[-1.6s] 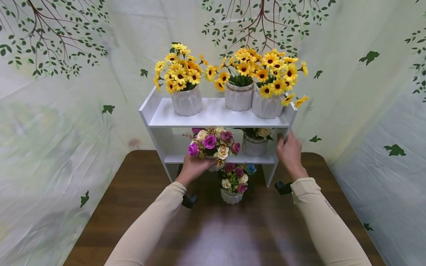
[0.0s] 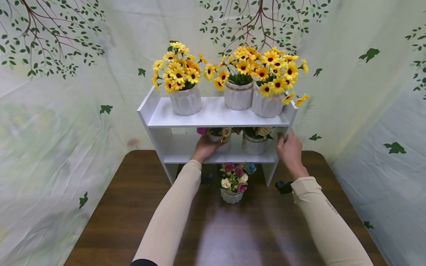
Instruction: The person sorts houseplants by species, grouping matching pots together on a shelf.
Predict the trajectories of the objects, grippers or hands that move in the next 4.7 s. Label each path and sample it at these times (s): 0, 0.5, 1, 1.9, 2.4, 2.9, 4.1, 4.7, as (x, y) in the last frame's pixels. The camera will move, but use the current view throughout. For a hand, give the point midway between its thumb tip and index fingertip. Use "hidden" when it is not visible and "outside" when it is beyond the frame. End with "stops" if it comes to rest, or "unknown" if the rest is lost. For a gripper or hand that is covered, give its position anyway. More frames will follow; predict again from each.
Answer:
white pot of pink, cream and blue roses: (234, 183) (234, 183) (234, 183) (234, 182) (235, 181) (233, 183) (193, 172) hidden
left hand: (213, 136) (200, 157) (213, 193) (224, 186) (226, 185) (225, 189) (190, 181) unknown

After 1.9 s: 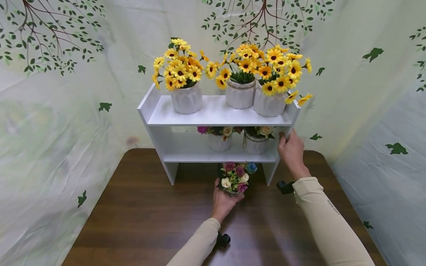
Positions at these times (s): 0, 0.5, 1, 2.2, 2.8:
white pot of pink, cream and blue roses: (234, 181) (235, 181) (233, 183) (194, 171) hidden
left hand: (224, 185) (226, 184) (226, 188) (191, 181) unknown

